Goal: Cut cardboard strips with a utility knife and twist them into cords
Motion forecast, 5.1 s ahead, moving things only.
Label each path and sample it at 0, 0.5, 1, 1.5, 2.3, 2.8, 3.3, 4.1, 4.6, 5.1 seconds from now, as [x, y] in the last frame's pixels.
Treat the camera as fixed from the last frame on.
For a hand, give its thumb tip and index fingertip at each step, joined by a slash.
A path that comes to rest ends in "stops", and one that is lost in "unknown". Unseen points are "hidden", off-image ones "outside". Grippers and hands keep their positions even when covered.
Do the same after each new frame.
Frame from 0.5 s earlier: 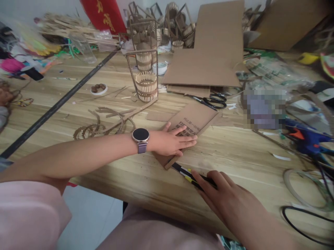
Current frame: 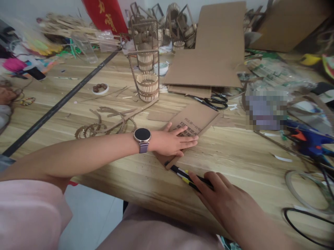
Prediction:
yellow and black utility knife: [193, 181] [207, 191] [277, 182] [275, 175] [271, 162] [269, 156] stops
cardboard piece with printed text: [186, 131] [186, 131] [186, 131] [186, 131] [186, 131] [189, 136] [191, 145] stops
thin corrugated cardboard strip: [195, 138] [195, 138] [206, 139] [196, 121] [181, 114] [185, 106] [193, 105] [206, 126] [196, 128] [204, 147]
left hand: [182, 155]/[198, 146] [182, 155]/[197, 145] [181, 148]/[179, 151] [175, 137]/[172, 142] [174, 131]/[166, 129] [178, 125]/[173, 128] [187, 117]/[200, 126] [193, 144]/[197, 152] [194, 145]/[194, 154] [195, 165]/[196, 172]
right hand: [210, 190]/[192, 175] [223, 202]/[206, 184] [266, 162]/[261, 170] [264, 151]/[260, 169] unknown

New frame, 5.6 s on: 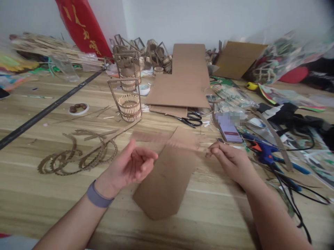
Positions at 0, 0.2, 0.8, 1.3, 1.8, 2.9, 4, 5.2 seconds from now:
thin corrugated cardboard strip: [175, 143] [211, 130] [174, 149] [162, 143] [163, 143] [161, 133] [160, 129] [181, 143]
left hand: [142, 146]/[156, 162] [164, 157]/[168, 163] [179, 177]/[177, 177] [175, 171]/[169, 169] [176, 172]/[169, 170] [176, 173]/[168, 171] [177, 173]/[169, 173] [173, 181]/[178, 185]
right hand: [210, 148]/[208, 156] [204, 146]/[201, 152] [182, 164]/[182, 163] [176, 182]/[173, 184] [177, 183]/[173, 186] [179, 183]/[175, 190] [180, 184]/[176, 189] [180, 179]/[180, 184]

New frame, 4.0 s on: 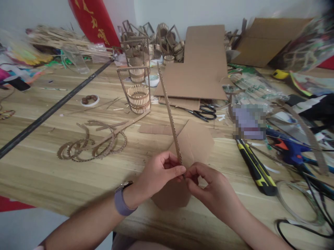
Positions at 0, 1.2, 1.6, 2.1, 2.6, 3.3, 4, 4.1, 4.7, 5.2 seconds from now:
thin corrugated cardboard strip: [171, 121] [193, 136] [203, 125] [175, 130] [181, 136] [180, 147] [177, 143] [175, 142] [187, 142] [189, 147]
left hand: [189, 168]/[179, 167] [184, 175]/[188, 180] [180, 176]/[184, 181] [177, 180]/[177, 183] [178, 181]/[178, 185] [180, 188]/[179, 188] [179, 178]/[177, 181] [184, 177]/[178, 180] [182, 180]/[178, 186] [186, 186]/[175, 187]
right hand: [191, 179]/[187, 184] [192, 173]/[191, 179] [190, 174]/[189, 182] [189, 175]/[188, 184] [188, 180]/[188, 185] [187, 184]/[194, 187] [187, 175]/[187, 179] [189, 174]/[186, 177] [192, 179]/[190, 182] [194, 178]/[197, 185]

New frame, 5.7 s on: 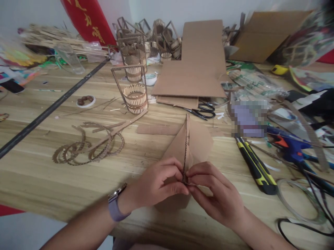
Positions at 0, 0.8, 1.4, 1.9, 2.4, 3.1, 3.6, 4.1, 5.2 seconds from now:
thin corrugated cardboard strip: [186, 152] [184, 151] [185, 152] [182, 152] [183, 153] [181, 153] [191, 155] [183, 158] [185, 161]
left hand: [192, 191]/[182, 190] [187, 181]/[179, 184] [183, 182]/[178, 189] [187, 181]/[179, 184] [183, 181]/[177, 186] [182, 178]/[174, 184] [183, 186]/[172, 192] [183, 180]/[176, 186] [182, 178]/[176, 185]
right hand: [191, 185]/[190, 186] [193, 178]/[194, 182] [195, 177]/[193, 180] [193, 179]/[192, 181] [194, 175]/[192, 178] [189, 177]/[188, 180] [199, 171]/[195, 175] [191, 175]/[189, 179] [196, 175]/[194, 179]

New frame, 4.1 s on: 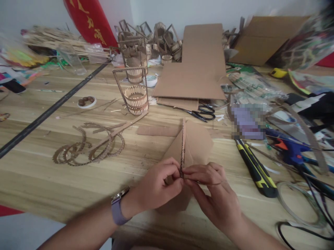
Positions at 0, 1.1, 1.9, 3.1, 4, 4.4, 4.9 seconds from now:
thin corrugated cardboard strip: [183, 160] [185, 163] [183, 165] [184, 169] [184, 171] [186, 174] [182, 173]
right hand: [191, 177]/[189, 181] [196, 177]/[194, 181] [192, 178]/[188, 180] [195, 175]/[194, 180] [193, 177]/[191, 181] [197, 177]/[197, 181] [192, 178]/[189, 182]

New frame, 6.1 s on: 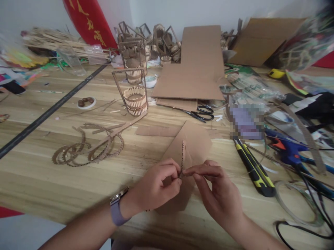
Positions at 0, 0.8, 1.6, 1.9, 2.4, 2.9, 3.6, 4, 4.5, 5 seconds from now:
right hand: [196, 172]/[191, 173] [195, 175]/[189, 175] [193, 175]/[191, 178] [195, 178]/[195, 183] [192, 177]/[190, 179] [190, 181]/[192, 188] [197, 178]/[197, 184] [188, 179]/[186, 182] [196, 176]/[193, 181] [192, 176]/[191, 180]

